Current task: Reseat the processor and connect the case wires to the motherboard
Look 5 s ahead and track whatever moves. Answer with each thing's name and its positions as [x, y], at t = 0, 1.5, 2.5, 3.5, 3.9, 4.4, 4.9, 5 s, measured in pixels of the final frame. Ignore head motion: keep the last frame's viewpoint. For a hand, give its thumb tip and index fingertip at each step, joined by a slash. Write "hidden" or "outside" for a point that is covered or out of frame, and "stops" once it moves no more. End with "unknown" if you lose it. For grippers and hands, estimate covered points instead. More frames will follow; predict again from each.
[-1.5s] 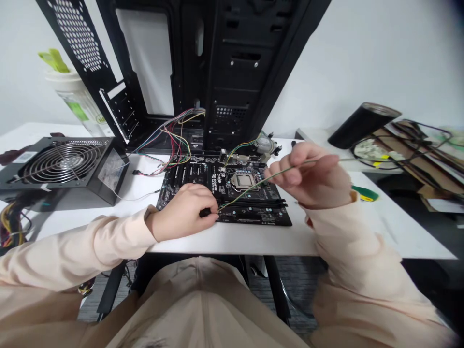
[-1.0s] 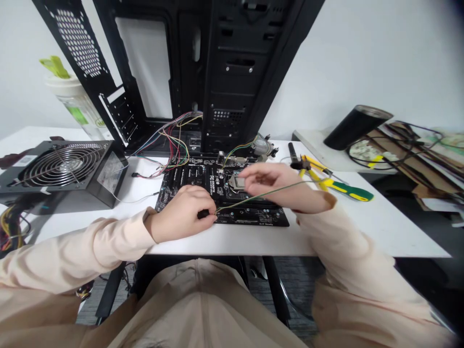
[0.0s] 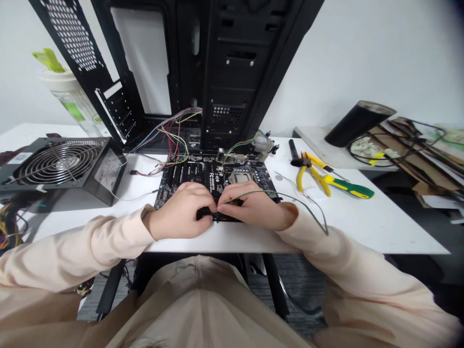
thin green and yellow wire: [276, 193] [275, 188] [280, 187] [281, 187] [277, 182] [276, 172] [273, 177] [271, 176]
left hand: [208, 216]/[214, 216] [217, 210]/[211, 216] [216, 212]/[214, 221] [220, 206]/[214, 216] [215, 205]/[212, 210] [214, 206]/[211, 213] [221, 210]/[210, 216] [220, 208]/[209, 216]
right hand: [216, 206]/[217, 213] [215, 208]/[213, 211] [221, 214]/[218, 210] [216, 206]/[219, 206] [220, 194]/[227, 202] [216, 186]/[222, 195] [215, 203]/[215, 205] [214, 205]/[215, 209]

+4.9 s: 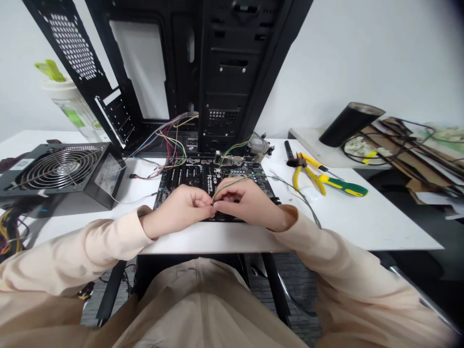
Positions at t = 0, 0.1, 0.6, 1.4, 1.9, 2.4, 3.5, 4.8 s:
thin green and yellow wire: [267, 177] [266, 176] [265, 181] [232, 185] [230, 185] [232, 184] [234, 188] [238, 192]
left hand: [218, 211]/[208, 217] [218, 209]/[207, 217] [211, 207]/[211, 211] [211, 212]/[209, 217] [211, 211]/[208, 216] [211, 210]/[208, 215] [209, 213]/[206, 219] [210, 214]/[208, 220]
right hand: [212, 204]/[212, 206] [211, 205]/[212, 210] [212, 201]/[214, 212] [210, 206]/[210, 213] stops

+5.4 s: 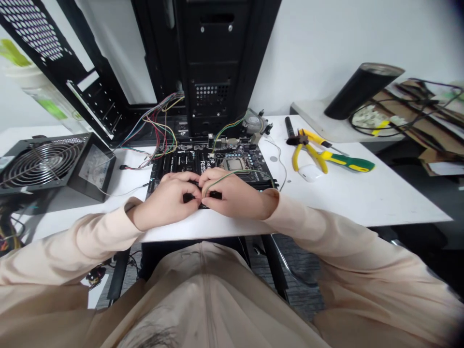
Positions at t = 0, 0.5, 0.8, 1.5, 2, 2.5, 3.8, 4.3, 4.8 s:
thin green and yellow wire: [232, 173] [233, 179] [237, 178] [237, 176] [241, 184] [243, 186] hidden [212, 220] [212, 220]
left hand: [198, 198]/[201, 204] [196, 198]/[200, 203] [197, 202]/[202, 202] [201, 203]/[203, 205] [201, 202]/[201, 208] [202, 202]/[201, 207] [207, 206]/[203, 213] [214, 274]/[211, 258] [213, 275]/[218, 267]
right hand: [203, 197]/[204, 205] [203, 199]/[202, 205] [205, 205]/[205, 204] [209, 200]/[207, 206] [209, 206]/[208, 210] [208, 209]/[207, 210] unknown

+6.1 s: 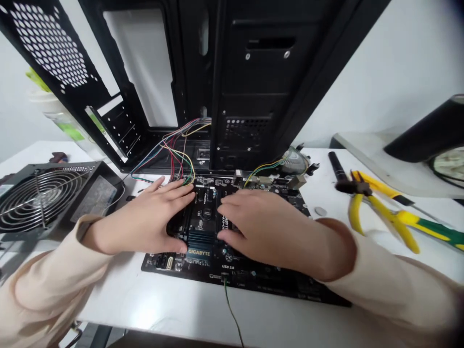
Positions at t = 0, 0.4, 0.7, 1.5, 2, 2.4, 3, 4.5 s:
silver coin cell battery: [320, 211] [320, 211] [320, 211] [320, 211] [319, 208] [325, 201] [226, 238] [207, 212]
left hand: [183, 245]/[196, 193] [189, 244]/[196, 199] [191, 239]/[195, 199] [187, 233]/[200, 201] [190, 232]/[203, 203] [192, 231]/[202, 205] [223, 235]/[233, 230] [209, 216]/[205, 209]
right hand: [220, 228]/[226, 221] [213, 239]/[222, 222] [213, 239]/[221, 222] [321, 177]/[334, 188] [319, 212]/[325, 213] [316, 203]/[334, 206] [223, 242]/[233, 241] [237, 237]/[232, 241]

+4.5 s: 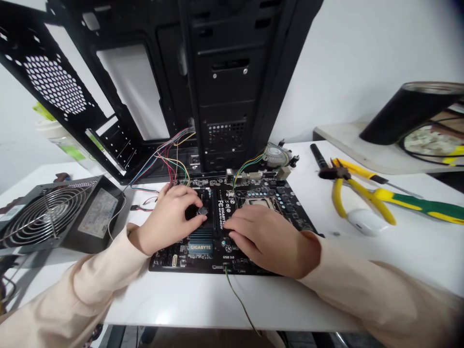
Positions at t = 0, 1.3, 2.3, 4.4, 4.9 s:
left hand: [204, 215]/[200, 209] [203, 212]/[204, 210] [202, 215]/[204, 213] [205, 214]/[206, 210] [193, 203]/[195, 194]
right hand: [231, 230]/[228, 236] [205, 239]/[202, 214] [200, 239]/[199, 214] unknown

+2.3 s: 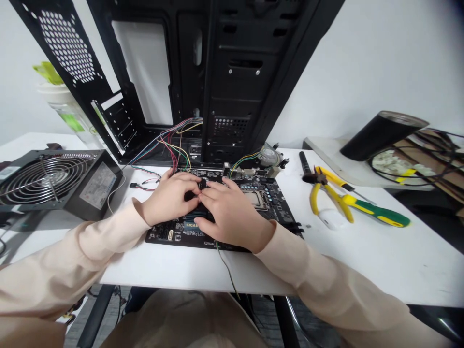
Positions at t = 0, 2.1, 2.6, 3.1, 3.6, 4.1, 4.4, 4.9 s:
left hand: [198, 198]/[199, 198] [201, 198]/[202, 195] [192, 186]/[194, 179] [145, 161]/[153, 152] [129, 154]/[147, 150] [160, 177]/[160, 163] [160, 185]/[166, 174] [162, 182]/[168, 182]

